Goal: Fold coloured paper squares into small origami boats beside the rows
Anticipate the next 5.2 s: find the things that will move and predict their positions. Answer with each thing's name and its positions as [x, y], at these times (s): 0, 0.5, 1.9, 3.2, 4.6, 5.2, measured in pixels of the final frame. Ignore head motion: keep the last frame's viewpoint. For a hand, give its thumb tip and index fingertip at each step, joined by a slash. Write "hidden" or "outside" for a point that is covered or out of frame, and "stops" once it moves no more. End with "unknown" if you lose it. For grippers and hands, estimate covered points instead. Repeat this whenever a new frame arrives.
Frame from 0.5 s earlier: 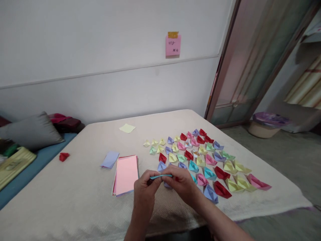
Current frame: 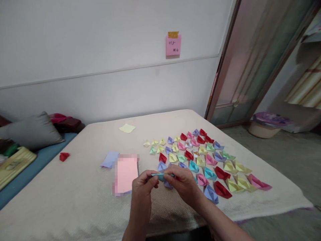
left hand: [158, 177]/[160, 175] [156, 174]/[158, 180] [160, 174]/[160, 181] [164, 177]/[162, 184] [155, 172]/[154, 169] [161, 179]/[163, 174]
right hand: [165, 174]/[164, 181] [164, 175]/[164, 182] [167, 169]/[168, 176] [165, 177]/[167, 176] stops

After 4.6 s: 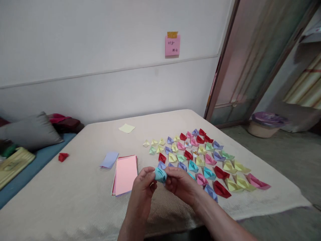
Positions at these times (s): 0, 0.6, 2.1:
left hand: [154, 172]/[153, 169] [160, 179]/[162, 174] [156, 171]/[157, 169]
right hand: [165, 170]/[167, 174] [164, 170]/[166, 174] [161, 175]/[161, 171]

